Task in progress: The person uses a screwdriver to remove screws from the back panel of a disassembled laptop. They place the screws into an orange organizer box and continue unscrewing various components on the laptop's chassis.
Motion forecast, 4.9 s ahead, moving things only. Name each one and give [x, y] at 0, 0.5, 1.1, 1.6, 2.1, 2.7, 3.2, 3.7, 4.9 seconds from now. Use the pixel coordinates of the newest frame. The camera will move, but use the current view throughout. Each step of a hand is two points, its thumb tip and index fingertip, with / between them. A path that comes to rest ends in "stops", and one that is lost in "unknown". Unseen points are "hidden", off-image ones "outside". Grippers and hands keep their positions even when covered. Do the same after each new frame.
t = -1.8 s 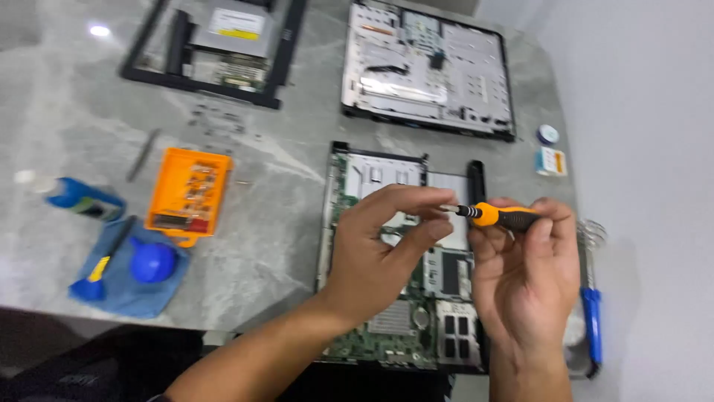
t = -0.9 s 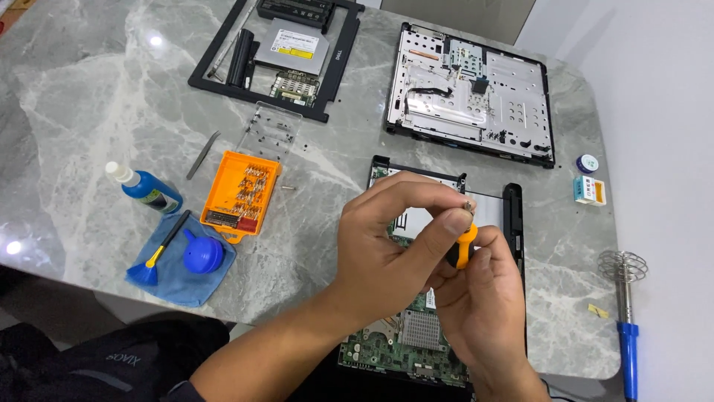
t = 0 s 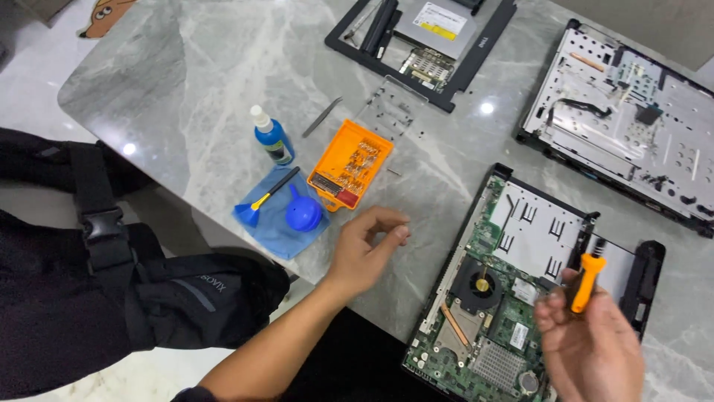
orange and black screwdriver: [587, 279] [584, 268] [562, 276] [530, 259] [455, 165] [435, 144] [431, 179] [419, 187] [424, 210]
silver screwdriver bit: hidden hidden hidden hidden hidden hidden [370, 174] [372, 179] [380, 207]
left hand: [404, 229]/[407, 222] [396, 234]/[393, 210] [358, 175]/[356, 174] [345, 172]/[346, 147] [344, 174]/[345, 151] [341, 174]/[336, 148] [368, 179]/[355, 150] [368, 185]/[322, 146] [380, 210]/[372, 175]
right hand: [602, 296]/[566, 278] [586, 290]/[595, 272] [570, 297]/[567, 282] [538, 271]/[534, 258] [443, 181]/[449, 172] [420, 150]/[424, 147] [423, 187]/[429, 175] [412, 197]/[424, 184] [428, 214]/[428, 208]

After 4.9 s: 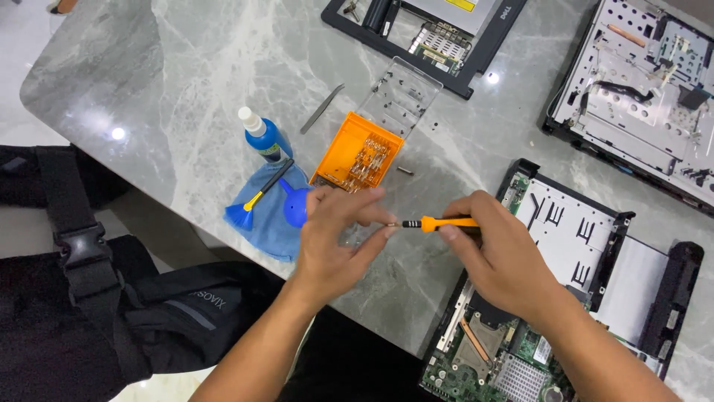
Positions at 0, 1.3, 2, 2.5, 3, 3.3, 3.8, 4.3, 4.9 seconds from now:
orange and black screwdriver: [444, 224] [443, 201] [413, 199] stops
silver screwdriver bit: [394, 224] [409, 206] [403, 202] [398, 199] stops
left hand: [394, 227]/[386, 192] [384, 261]/[368, 224] [380, 251]/[365, 212] [381, 254]/[364, 211] [381, 253]/[364, 209] [381, 253]/[366, 209] [380, 253]/[364, 210] [380, 254]/[366, 213] [389, 222]/[394, 201]
right hand: [448, 228]/[446, 218] [448, 205]/[442, 194] [377, 203]/[376, 185] [399, 176]/[399, 159] [398, 172]/[396, 154] [398, 170]/[397, 154] [391, 169]/[399, 153] [397, 150]/[407, 147] [412, 204]/[409, 199]

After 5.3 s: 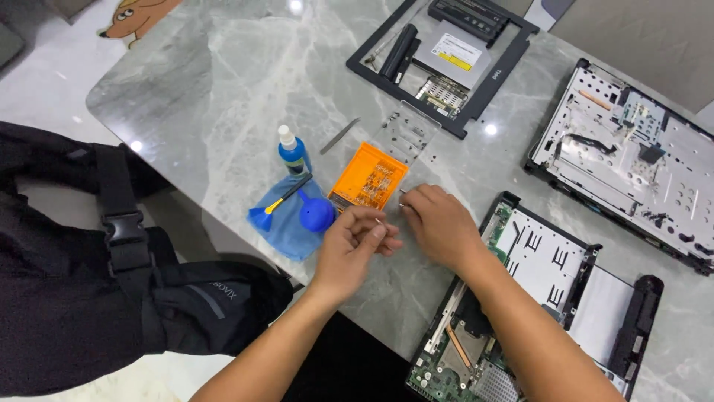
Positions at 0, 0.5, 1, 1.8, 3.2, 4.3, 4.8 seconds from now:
orange and black screwdriver: hidden hidden hidden [584, 355] [695, 337] [694, 335] [692, 327]
thin screwdriver bit: [380, 222] [387, 231] [467, 278] [577, 329] [654, 331] [656, 331] hidden
left hand: [382, 228]/[385, 218] [387, 234]/[387, 225] [459, 277]/[458, 267] [581, 338]/[589, 334] [653, 313]/[662, 294] [662, 328]/[688, 323] [659, 332]/[672, 329]
right hand: [402, 208]/[406, 212] [408, 216]/[421, 197] [486, 305]/[484, 252] [578, 353]/[583, 343] [691, 332]/outside [676, 334]/[701, 320] [695, 336]/[707, 331]

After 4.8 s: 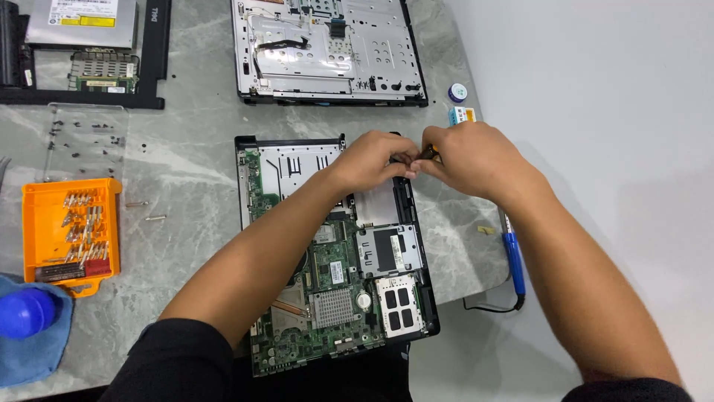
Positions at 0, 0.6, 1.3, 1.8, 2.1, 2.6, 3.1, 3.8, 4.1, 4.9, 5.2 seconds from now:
orange and black screwdriver: [427, 154] [418, 163] [420, 163] [419, 164] [418, 170] [414, 162] [410, 164] [412, 167] [416, 173] stops
right hand: [423, 163]/[431, 152] [418, 167]/[443, 169] [423, 167]/[437, 164] [424, 171]/[436, 166] [419, 167]/[444, 169] [422, 168]/[426, 160] [416, 167]/[425, 165] [420, 172]/[425, 170] [420, 166]/[428, 166] stops

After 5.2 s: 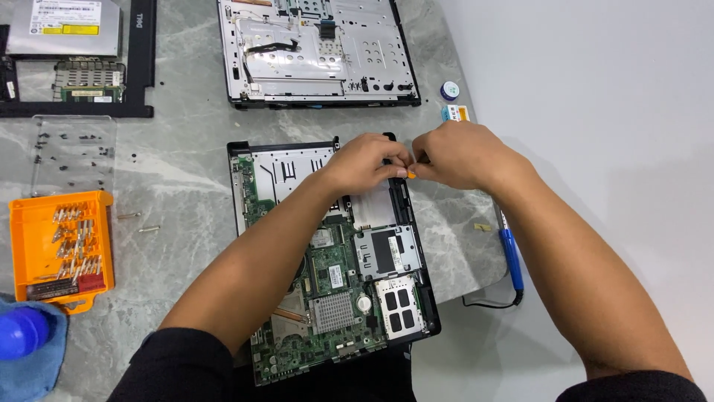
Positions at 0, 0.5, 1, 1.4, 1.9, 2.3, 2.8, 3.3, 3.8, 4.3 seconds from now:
orange and black screwdriver: [412, 173] [408, 172] [404, 170] [411, 168] [410, 168] [426, 164] [471, 198] [424, 235] [395, 230] [388, 231]
thin screwdriver bit: hidden hidden hidden hidden hidden [402, 179] [450, 165] [428, 197] [380, 180] hidden
left hand: [407, 172]/[407, 167] [406, 174]/[406, 170] [405, 178]/[402, 169] [405, 180]/[398, 171] [404, 181]/[402, 171] [406, 175]/[413, 157] [432, 188]/[442, 159] [430, 206]/[435, 197] [379, 184]/[391, 185] [210, 232]/[202, 234]
right hand: [420, 170]/[426, 166] [415, 168]/[418, 165] [412, 169]/[412, 166] [420, 172]/[410, 167] [414, 174]/[410, 169] [428, 174]/[425, 161] [465, 202]/[470, 186] [439, 232]/[414, 224] [395, 238]/[390, 235] [390, 226]/[383, 225]

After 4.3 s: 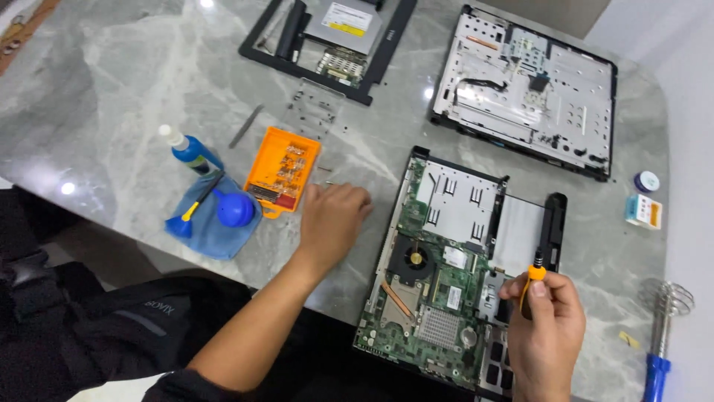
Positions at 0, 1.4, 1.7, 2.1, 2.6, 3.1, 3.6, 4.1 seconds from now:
orange and black screwdriver: [533, 286] [633, 348] [669, 366] [678, 366] [699, 378] [683, 367] [675, 336] [626, 308]
silver screwdriver bit: hidden [585, 295] [659, 322] [673, 332] [706, 349] [691, 330] [609, 269] [581, 254]
left hand: [372, 209]/[366, 207] [605, 299]/[601, 293] [648, 310]/[656, 311] [656, 318]/[662, 310] [686, 332]/[704, 331] [689, 327]/[684, 301] [612, 263]/[604, 251] [580, 254]/[590, 210]
right hand: [539, 282]/[528, 277] [628, 348]/[629, 324] [664, 375]/[664, 345] [683, 382]/[667, 348] outside/[678, 361] [697, 390]/[673, 350] [678, 347]/[689, 321] [606, 298]/[621, 289]

